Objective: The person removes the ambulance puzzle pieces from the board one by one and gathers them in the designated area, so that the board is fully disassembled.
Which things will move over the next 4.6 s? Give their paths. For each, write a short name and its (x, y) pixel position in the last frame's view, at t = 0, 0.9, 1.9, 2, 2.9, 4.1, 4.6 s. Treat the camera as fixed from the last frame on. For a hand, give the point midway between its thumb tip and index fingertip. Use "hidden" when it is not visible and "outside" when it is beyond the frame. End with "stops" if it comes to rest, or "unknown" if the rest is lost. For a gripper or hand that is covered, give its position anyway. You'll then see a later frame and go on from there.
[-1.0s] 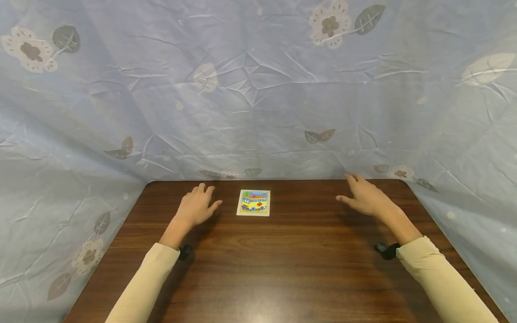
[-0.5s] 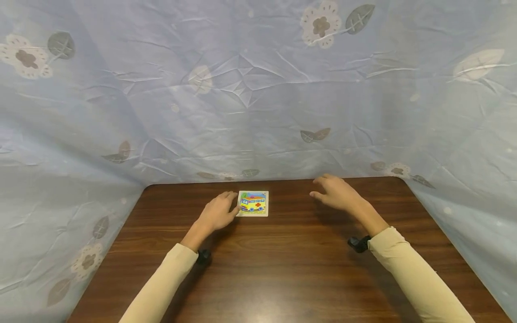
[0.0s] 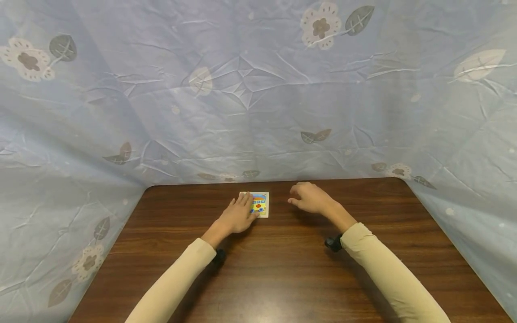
right hand: (288, 197) (265, 199) (259, 202) (259, 202) (259, 202) (263, 193) (267, 188)

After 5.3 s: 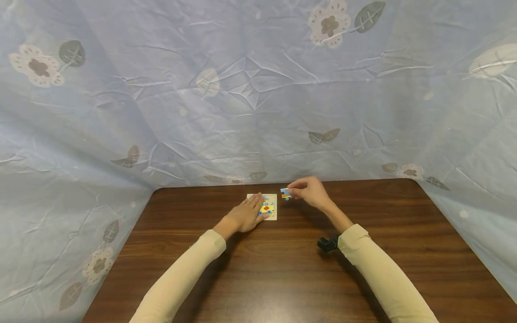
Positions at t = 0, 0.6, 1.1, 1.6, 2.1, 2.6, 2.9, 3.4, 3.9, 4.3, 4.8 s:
blue corner puzzle piece: (286, 194) (306, 197) (322, 198) (333, 197) (341, 199) stops
right hand: (287, 189) (307, 194) (324, 194) (335, 192) (342, 195) (341, 194) (341, 194) (343, 195) (344, 196) (329, 182) (286, 184)

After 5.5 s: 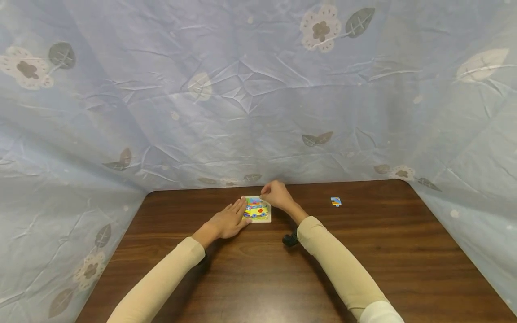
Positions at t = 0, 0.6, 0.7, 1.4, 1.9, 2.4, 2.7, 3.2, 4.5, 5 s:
blue and red edge puzzle piece: (256, 201) (256, 202) (256, 201) (254, 200) (264, 192) (279, 191) (289, 190) (304, 194) (319, 201) (319, 202)
right hand: (261, 196) (257, 199) (257, 199) (257, 199) (265, 190) (281, 188) (292, 187) (308, 192) (323, 198) (322, 199)

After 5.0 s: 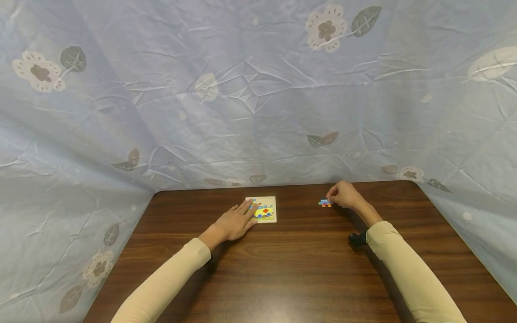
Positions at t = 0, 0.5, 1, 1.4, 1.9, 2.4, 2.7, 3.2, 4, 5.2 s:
green corner puzzle piece: (252, 202) (252, 202) (252, 202) (252, 202) (252, 202) (252, 202) (252, 202) (251, 201) (252, 200) (277, 196)
right hand: (327, 199) (327, 200) (316, 187) (290, 186) (267, 197) (255, 201) (252, 201) (252, 200) (253, 199) (278, 192)

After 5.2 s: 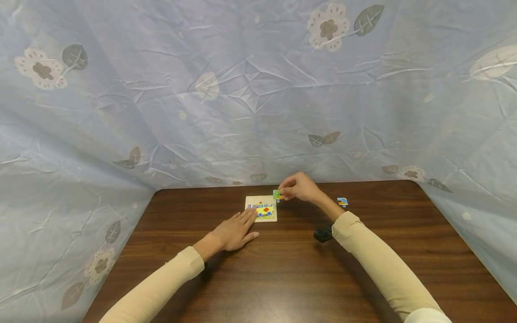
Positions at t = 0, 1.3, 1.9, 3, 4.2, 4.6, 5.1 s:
green corner puzzle piece: (278, 195) (309, 200) (307, 201) (307, 202) hidden (307, 202) (307, 202)
right hand: (278, 191) (311, 196) (309, 197) (308, 199) (276, 198) (267, 205) (266, 208)

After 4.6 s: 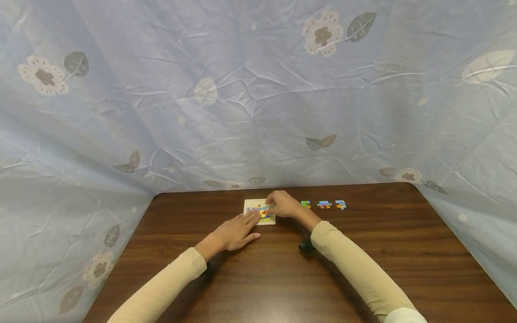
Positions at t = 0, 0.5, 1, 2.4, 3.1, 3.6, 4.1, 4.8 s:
yellow, blue and red puzzle piece: (267, 210) (267, 211) (267, 211) (286, 193) (309, 196) (331, 202) (343, 212) (345, 216)
right hand: (265, 208) (265, 211) (265, 211) (287, 190) (312, 192) (333, 199) (345, 209) (346, 212)

